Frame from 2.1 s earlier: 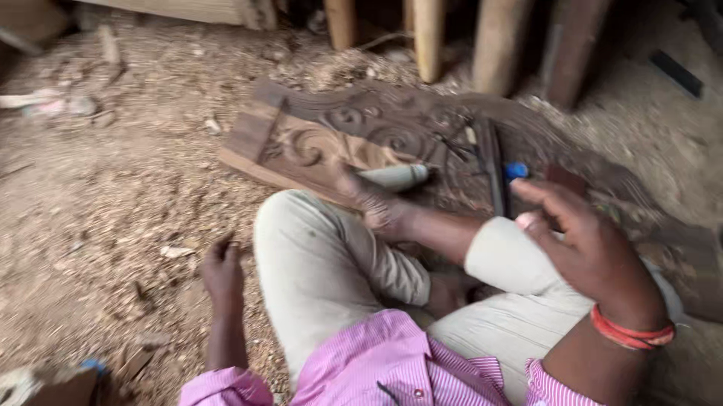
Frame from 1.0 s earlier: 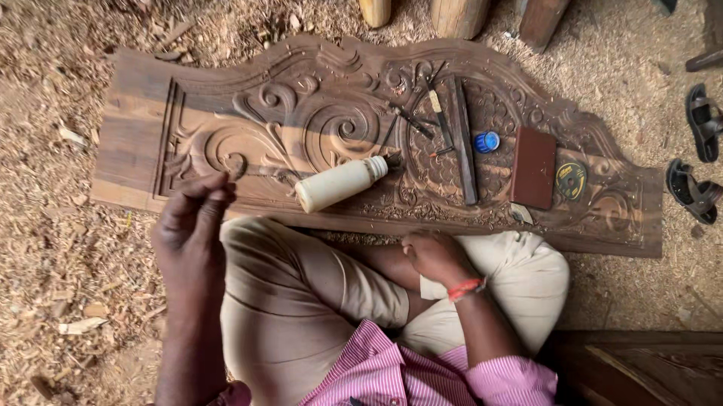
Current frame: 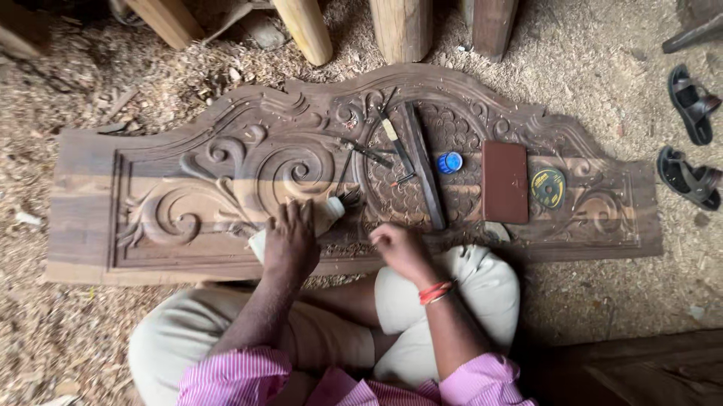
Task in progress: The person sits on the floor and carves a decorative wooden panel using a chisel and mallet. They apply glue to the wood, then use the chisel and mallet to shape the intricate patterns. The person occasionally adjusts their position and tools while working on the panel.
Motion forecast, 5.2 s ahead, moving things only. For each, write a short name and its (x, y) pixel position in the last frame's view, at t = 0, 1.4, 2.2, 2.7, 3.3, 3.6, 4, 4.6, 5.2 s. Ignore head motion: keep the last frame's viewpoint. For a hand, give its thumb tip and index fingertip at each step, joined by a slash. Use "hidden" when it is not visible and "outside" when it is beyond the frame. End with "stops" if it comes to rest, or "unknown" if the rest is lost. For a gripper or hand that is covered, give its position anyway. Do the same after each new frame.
white plastic bottle: (296, 228) (296, 233) (339, 288) (344, 287) (320, 255) (273, 227) (261, 212) (258, 217) (264, 216)
bunch of thin carving chisels: (351, 198) (356, 204) (348, 207) (363, 203) (370, 206) (350, 210) (337, 207) stops
left hand: (314, 241)/(305, 197) (323, 235)/(311, 208) (354, 258)/(345, 255) (361, 276)/(349, 258) (333, 267)/(316, 240) (279, 230)/(280, 202) (267, 214)/(268, 189) (277, 216)/(274, 188) (278, 225)/(279, 190)
right hand: (375, 240)/(374, 238) (371, 200)/(367, 193) (343, 207)/(339, 214) (360, 197)/(350, 198) (373, 187)/(364, 188) (375, 191)/(369, 188) (380, 205)/(386, 204) (358, 202)/(356, 201) (353, 207)/(352, 201)

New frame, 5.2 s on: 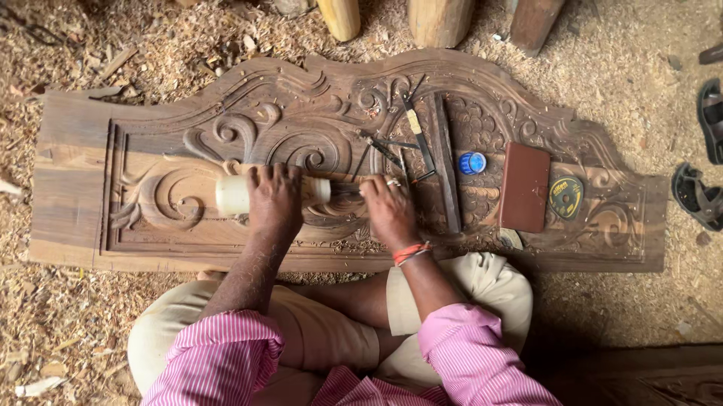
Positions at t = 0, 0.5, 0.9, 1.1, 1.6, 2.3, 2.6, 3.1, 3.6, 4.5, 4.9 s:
shiny steel chisel: (403, 169) (410, 161) (397, 151) (390, 149) (395, 92) stops
dark flat chisel: (383, 150) (383, 150) (383, 150) (383, 150) (383, 150) (383, 150) (383, 150) (373, 135) (385, 115) (406, 104) (406, 104)
left hand: (287, 205)/(291, 168) (288, 199)/(291, 163) (301, 199)/(290, 174) (304, 198)/(291, 173) (304, 193)/(295, 171) (295, 193)/(295, 168) (299, 191)/(295, 168) (299, 192)/(295, 167) (303, 191)/(295, 165) (299, 190)/(302, 160) (301, 195)/(316, 167)
right hand: (368, 192)/(367, 187) (427, 180)/(423, 167) (403, 179)/(398, 164) (399, 172)/(395, 160) (435, 121)/(434, 107) (405, 142)/(404, 135) (408, 139)/(405, 136) (389, 145)/(386, 137) (396, 123)/(395, 119) (388, 168)/(379, 161) (361, 193)/(355, 186)

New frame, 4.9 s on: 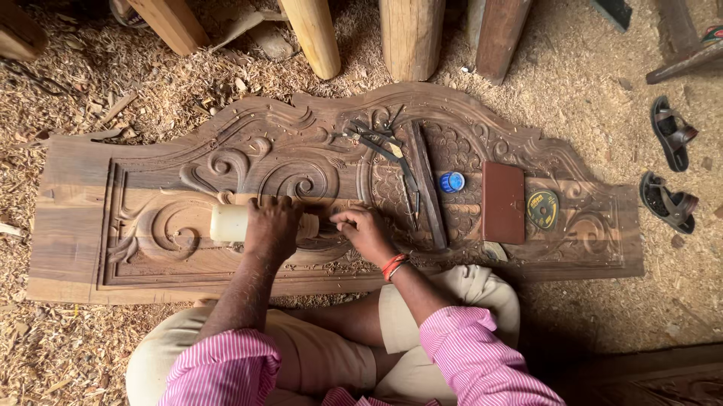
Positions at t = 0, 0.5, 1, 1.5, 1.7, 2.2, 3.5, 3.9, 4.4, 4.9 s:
white plastic bottle: (263, 224) (290, 225) (335, 226) (338, 209) (339, 206) (343, 219) (347, 221) (348, 214) (347, 216) (340, 219)
blue bottle cap: (451, 182) (451, 182) (451, 182) (451, 182) (451, 182) (451, 182) (451, 182) (451, 182) (458, 155) (349, 218)
bunch of thin carving chisels: (329, 226) (351, 223) (347, 216) (344, 210) (345, 207) (349, 218) (355, 218) (356, 210) (356, 214) hidden
thin metal carving bit: (395, 115) (395, 115) (395, 115) (387, 97) (384, 90) (352, 212) (362, 218) hidden hidden hidden
left hand: (285, 233)/(297, 205) (319, 240)/(323, 201) (355, 238)/(351, 203) (348, 234)/(351, 192) (353, 233)/(351, 190) (347, 244)/(349, 204) (345, 246)/(352, 206) (344, 240)/(348, 199) (344, 238)/(348, 197) (344, 244)/(346, 206)
right hand: (341, 224)/(335, 219) (360, 215)/(352, 213) (337, 196)/(328, 181) (399, 117)/(388, 110) (396, 105)/(391, 97) (367, 201)/(364, 194) (383, 225)/(379, 219) (384, 205)/(378, 191) (453, 164)/(457, 137) (357, 228)/(352, 208)

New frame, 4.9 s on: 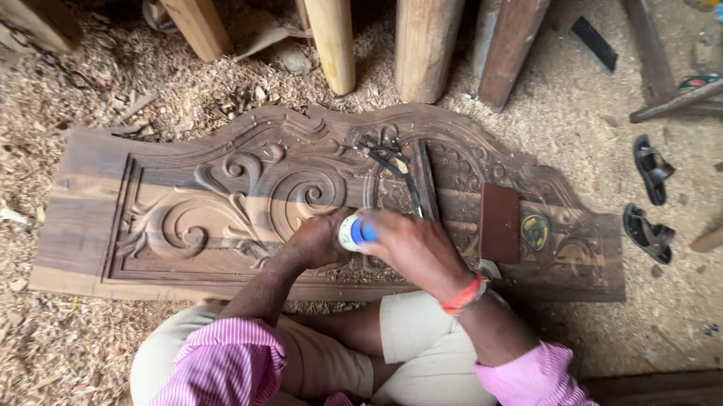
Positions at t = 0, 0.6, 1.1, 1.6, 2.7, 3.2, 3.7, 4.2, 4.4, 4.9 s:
white plastic bottle: (349, 233) (345, 234) (349, 230) (349, 227) (493, 173) (506, 182) stops
blue bottle cap: (363, 231) (356, 240) (364, 230) (367, 222) (520, 166) (542, 176) stops
left hand: (351, 257)/(355, 221) (350, 257)/(351, 217) (349, 252)/(349, 214) (349, 252)/(346, 212) (335, 256)/(342, 249) (336, 257)/(341, 250) (337, 258)/(343, 250) (332, 252)/(334, 246) (350, 265)/(349, 259) (349, 296)/(358, 275)
right hand: (368, 242)/(364, 223) (357, 237)/(359, 216) (362, 226)/(368, 205) (351, 241)/(361, 193) (479, 168)/(502, 164) (452, 202)/(455, 195) (493, 192)/(503, 192) (400, 230)/(399, 225) (396, 222)/(395, 217) (381, 203)/(376, 199)

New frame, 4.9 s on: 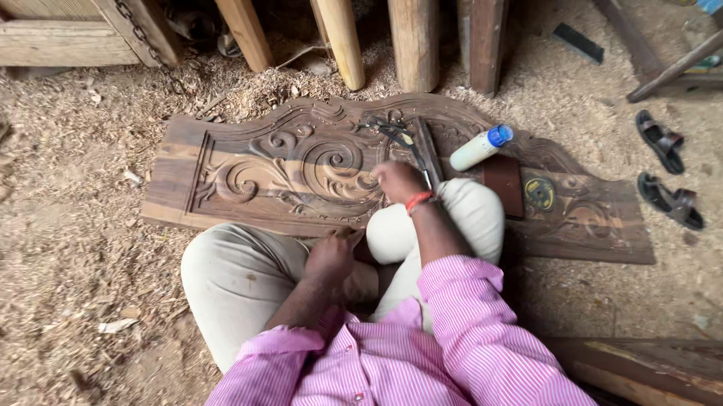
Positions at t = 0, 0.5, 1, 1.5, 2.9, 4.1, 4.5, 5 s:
carved wooden panel: (390, 180) (390, 180) (390, 180) (390, 180) (392, 180) (386, 207) (385, 202) (374, 175)
left hand: (347, 252)/(357, 236) (358, 258)/(358, 250) (259, 237)/(251, 205) (165, 259)/(177, 254) (160, 209)/(172, 222) (159, 238)/(169, 249) (156, 249)/(159, 271) (187, 178)/(183, 183)
right hand: (378, 176)/(374, 174) (375, 173)/(373, 171) (488, 147)/(483, 138) (546, 163)/(545, 161) (491, 207)/(492, 205) (497, 234)/(513, 223) (493, 227)/(507, 224) (525, 186)/(552, 183)

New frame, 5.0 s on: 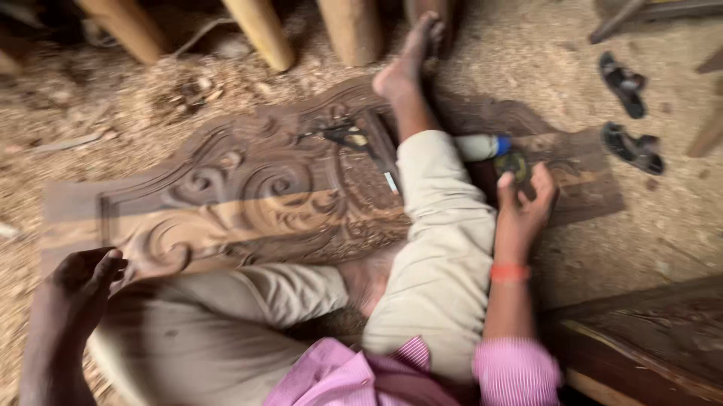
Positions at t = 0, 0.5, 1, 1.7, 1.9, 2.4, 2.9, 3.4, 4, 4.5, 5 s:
white plastic bottle: (476, 148) (489, 132) (566, 147) (550, 181) stops
blue bottle cap: (503, 144) (523, 139) (606, 150) (581, 166) (581, 166) (581, 166) (581, 166) (581, 166) (581, 166) (581, 166) hidden
shiny steel chisel: hidden hidden hidden hidden hidden hidden hidden hidden hidden (340, 139) (362, 126)
left hand: (114, 255)/(113, 258) (259, 237)/(258, 226) (281, 237)/(282, 229) (296, 236)/(295, 229) (302, 252)/(300, 245) (329, 300)/(331, 289) (308, 237)/(313, 230) (299, 231)/(304, 226) (345, 261)/(344, 260) (327, 267)/(331, 263) (338, 259)/(337, 256)
right hand: (503, 182)/(531, 172) (497, 131)/(499, 144) (562, 154)/(608, 159) (525, 196)/(536, 194) (444, 185)/(448, 172) (387, 205)/(383, 196) (377, 188)/(375, 176) (380, 202)/(375, 198) (387, 179)/(383, 171) (360, 133)/(354, 131) (374, 138)/(372, 137)

